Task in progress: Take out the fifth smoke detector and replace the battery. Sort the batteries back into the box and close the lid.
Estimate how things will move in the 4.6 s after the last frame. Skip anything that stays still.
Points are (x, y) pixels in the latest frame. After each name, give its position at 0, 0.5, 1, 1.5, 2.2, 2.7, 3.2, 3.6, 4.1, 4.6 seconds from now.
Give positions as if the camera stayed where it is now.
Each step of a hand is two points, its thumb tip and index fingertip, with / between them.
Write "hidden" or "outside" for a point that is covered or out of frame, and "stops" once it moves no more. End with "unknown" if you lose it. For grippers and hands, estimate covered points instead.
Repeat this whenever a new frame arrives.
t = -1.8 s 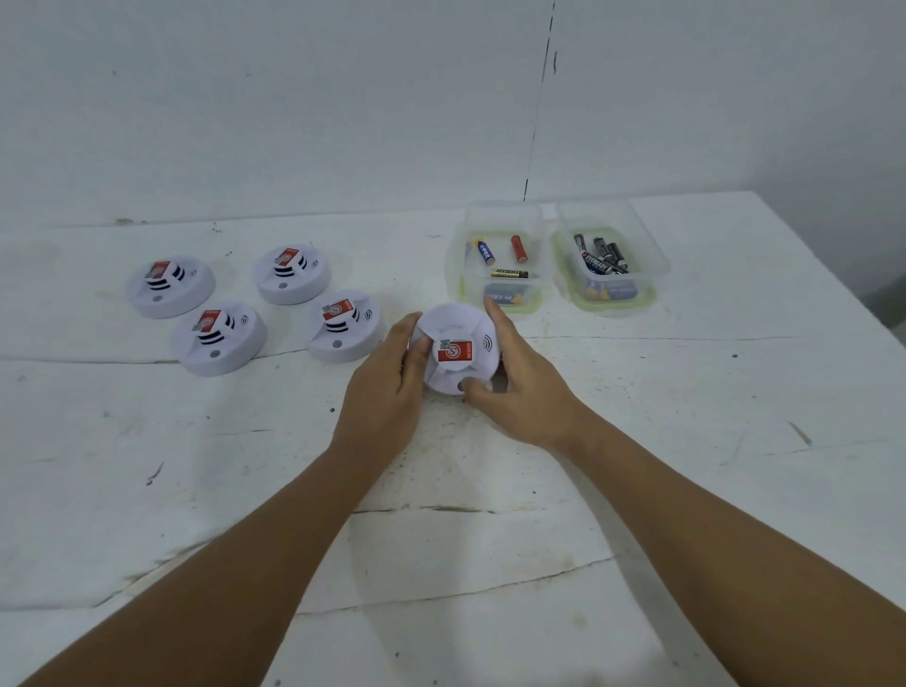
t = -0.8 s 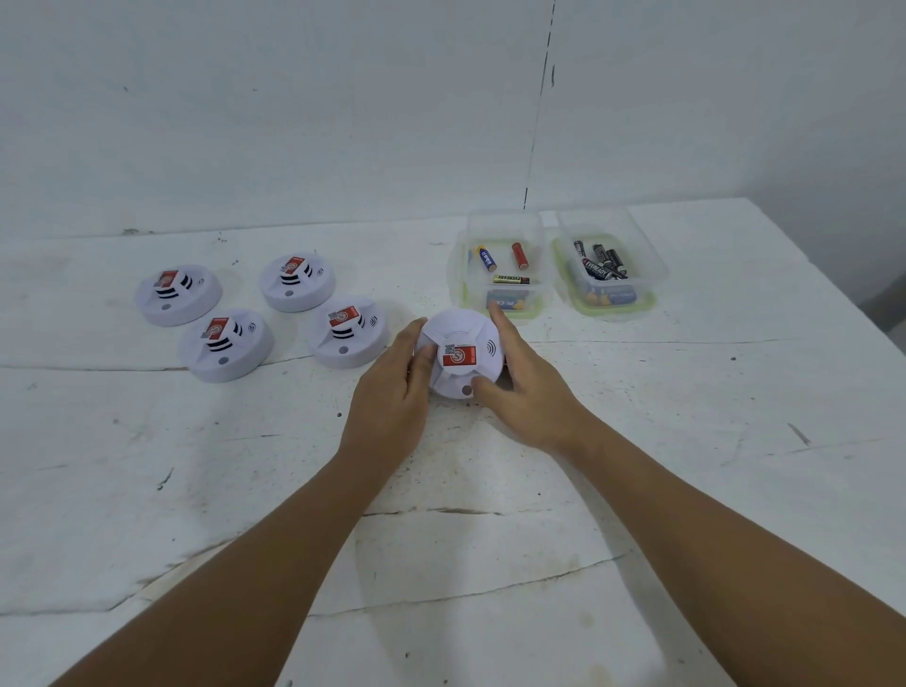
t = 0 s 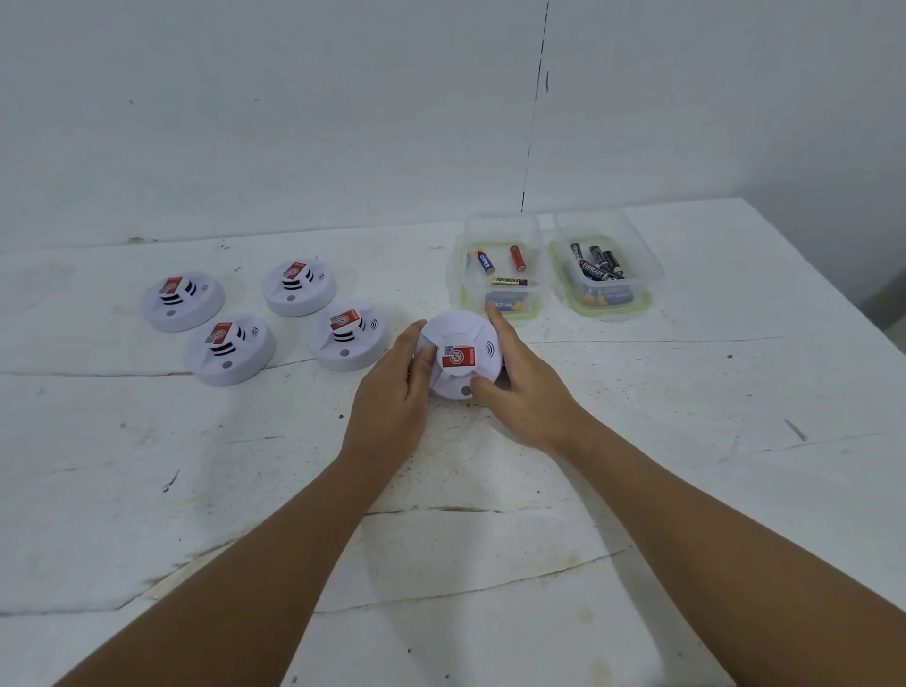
white smoke detector: (460, 354) (459, 353) (460, 354) (459, 355) (461, 355) (459, 354) (404, 248) (389, 258) (405, 276) (407, 277)
left hand: (425, 344)/(427, 321) (424, 344)/(426, 321) (425, 344)/(428, 322) (425, 344)/(428, 322) (425, 345)/(428, 321) (423, 342)/(426, 321) (361, 232)/(375, 233) (366, 251)/(371, 261) (376, 272)/(371, 279) (473, 270)/(459, 293)
right hand: (470, 384)/(490, 302) (472, 383)/(490, 304) (472, 384)/(491, 304) (471, 383)/(491, 303) (472, 383)/(492, 303) (472, 378)/(491, 303) (421, 257)/(440, 212) (402, 259)/(408, 251) (422, 268)/(418, 259) (526, 296)/(509, 274)

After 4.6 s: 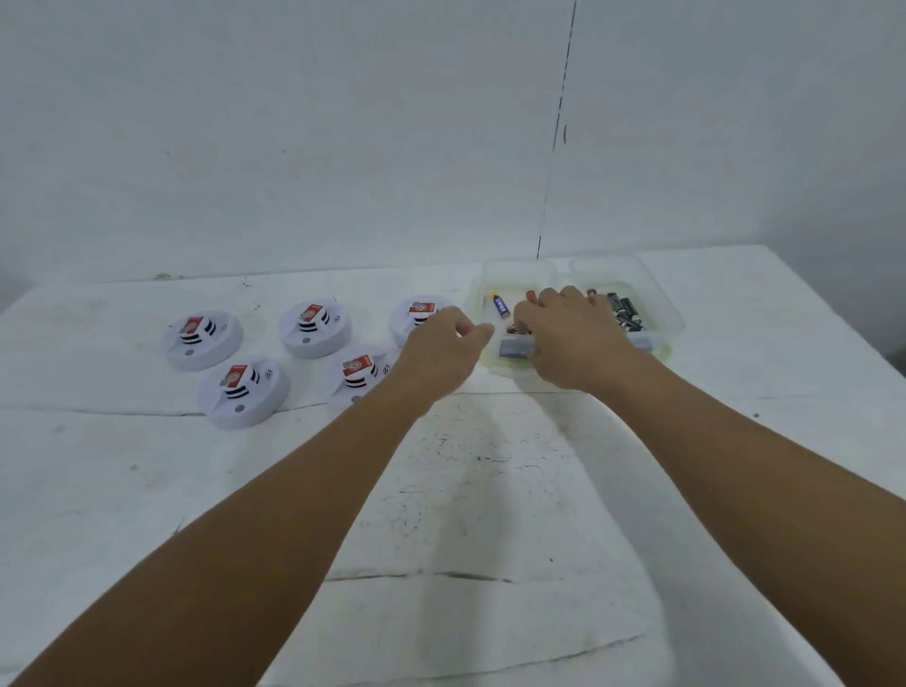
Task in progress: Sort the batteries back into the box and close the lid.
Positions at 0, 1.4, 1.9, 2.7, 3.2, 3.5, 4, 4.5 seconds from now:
clear box with colorful batteries: (518, 312) (477, 447) (475, 453) (478, 445) (482, 451) (482, 455) (485, 471) (485, 471)
green-rimmed lid with small label: (512, 337) (512, 337) (512, 337) (507, 324) (501, 337) (511, 310) (502, 316) (481, 367)
left hand: (488, 320)/(473, 342) (413, 414)/(416, 431) (427, 389)/(421, 419) (432, 404)/(413, 403) (431, 403)/(416, 397) (440, 399)/(412, 410) (419, 318)/(416, 322) (407, 330)/(407, 340)
right hand: (541, 345)/(524, 322) (491, 389)/(502, 403) (504, 359)/(503, 366) (518, 367)/(509, 372) (512, 377)/(521, 371) (510, 321)/(514, 312) (581, 272)/(593, 240) (548, 331)/(552, 310)

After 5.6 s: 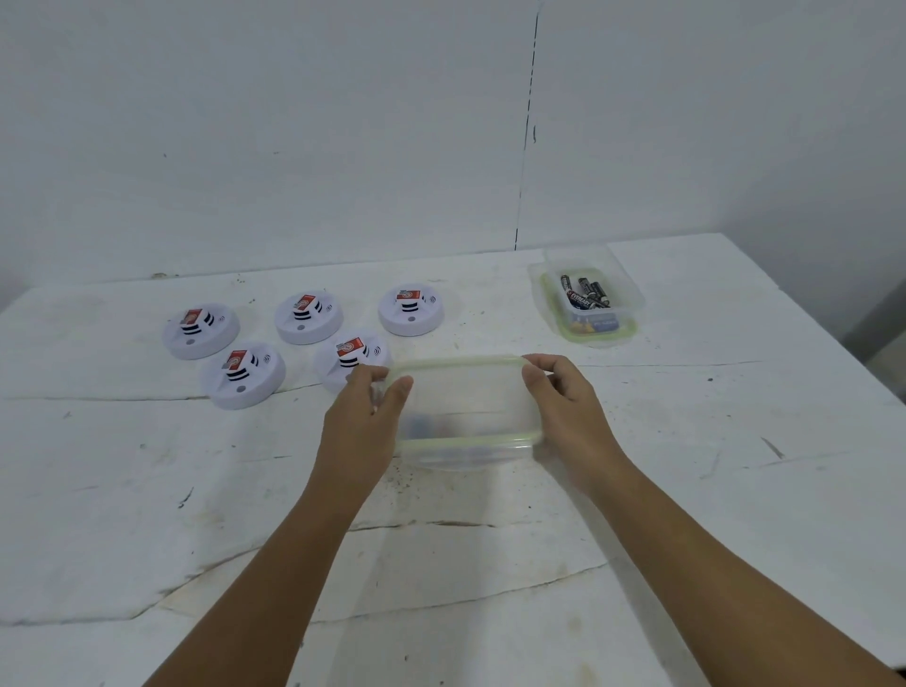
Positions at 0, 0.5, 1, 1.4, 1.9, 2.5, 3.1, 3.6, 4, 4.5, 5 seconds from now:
clear box with colorful batteries: (466, 428) (465, 424) (462, 422) (460, 421) (463, 424) (487, 392) (496, 383) (495, 383) (495, 382) (499, 329) (501, 303)
green-rimmed lid with small label: (464, 402) (463, 403) (461, 404) (460, 402) (461, 405) (487, 378) (497, 368) (496, 369) (496, 370) (500, 316) (502, 290)
left hand: (402, 374)/(390, 372) (403, 393)/(390, 395) (397, 398)/(396, 402) (399, 394)/(395, 400) (403, 426)/(380, 444) (437, 378)/(438, 385) (467, 367)/(476, 361) (466, 365)/(473, 363) (509, 404)/(484, 361) (524, 363)/(510, 323) (522, 332)/(502, 297)
right hand: (529, 364)/(518, 364) (531, 366)/(507, 380) (530, 367)/(501, 383) (531, 361)/(540, 417) (503, 353)/(503, 318) (514, 354)/(529, 364) (526, 353)/(546, 374) (528, 354)/(542, 381) (527, 357)/(548, 348) (541, 315)/(537, 326) (539, 301)/(544, 312)

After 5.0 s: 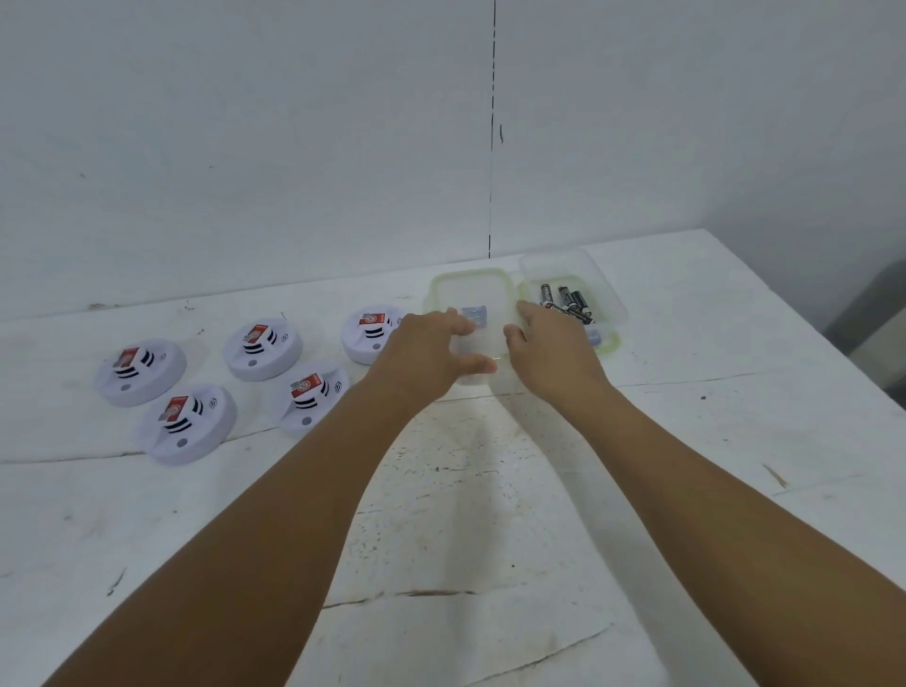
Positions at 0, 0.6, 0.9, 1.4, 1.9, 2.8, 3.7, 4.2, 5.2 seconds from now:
clear box with dark batteries: (571, 297) (568, 305) (606, 338) (556, 425) (459, 459) (286, 503) (252, 537) stops
green-rimmed lid with large label: (568, 317) (564, 324) (593, 363) (551, 456) (468, 483) (481, 469) (463, 472) (464, 455) (283, 488)
left hand: (497, 361)/(473, 319) (521, 374)/(509, 349) (537, 410)/(549, 427) (464, 420)/(471, 448) (384, 439)/(381, 454) (211, 479)/(202, 500) (414, 459)/(421, 438) (413, 502)/(445, 459) (201, 470)/(185, 444)
right hand: (514, 323)/(520, 334) (612, 347)/(590, 341) (579, 361)/(589, 389) (488, 435)/(519, 478) (507, 418)/(526, 389) (388, 449)/(375, 417) (452, 537)/(436, 474) (473, 491)/(458, 479) (356, 422)/(366, 410)

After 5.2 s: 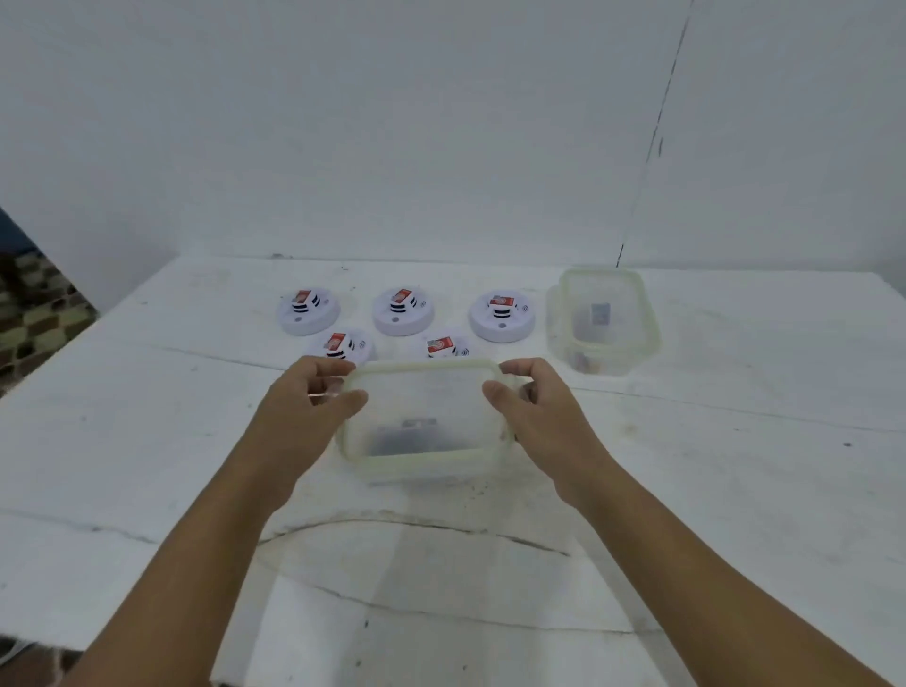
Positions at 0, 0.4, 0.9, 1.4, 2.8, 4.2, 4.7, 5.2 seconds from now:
clear box with dark batteries: (425, 436) (425, 436) (405, 442) (402, 445) (398, 449) (392, 461) stops
green-rimmed lid with large label: (425, 415) (415, 424) (414, 425) (413, 428) (408, 430) (402, 439) (398, 448) (396, 445)
left hand: (362, 387)/(354, 364) (351, 403)/(340, 387) (342, 403)/(334, 393) (348, 401)/(331, 392) (334, 415)/(347, 421) (382, 446)/(351, 491) (364, 441)/(374, 439) (350, 460)/(369, 428)
right hand: (488, 378)/(496, 372) (479, 388)/(478, 377) (482, 396)/(475, 383) (485, 390)/(477, 394) (483, 398)/(480, 450) (435, 391)/(437, 390) (428, 417)/(457, 443) (425, 416)/(455, 443)

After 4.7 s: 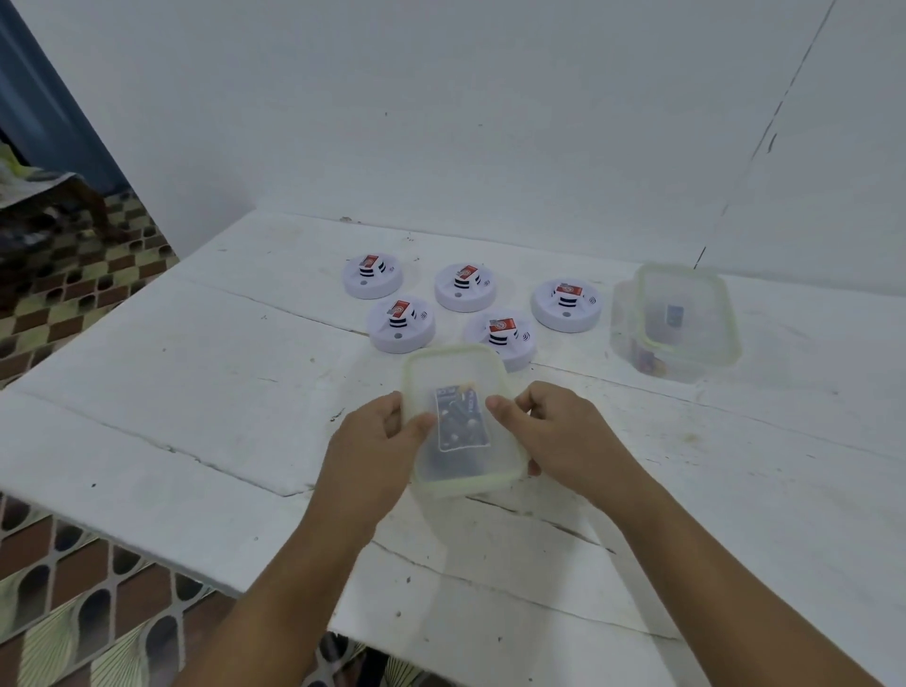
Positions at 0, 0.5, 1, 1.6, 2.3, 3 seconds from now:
clear box with dark batteries: (462, 428) (460, 425) (460, 427) (549, 494) (785, 463) (844, 401)
green-rimmed lid with large label: (462, 418) (460, 416) (460, 417) (551, 486) (789, 452) (851, 390)
left hand: (428, 407)/(437, 407) (411, 422)/(432, 395) (416, 419)/(431, 400) (501, 477)/(501, 463) (754, 459)/(745, 417) (748, 432)/(776, 433)
right hand: (492, 393)/(515, 424) (490, 392)/(514, 423) (491, 394)/(504, 421) (583, 445)/(597, 451) (856, 439)/(876, 453) outside

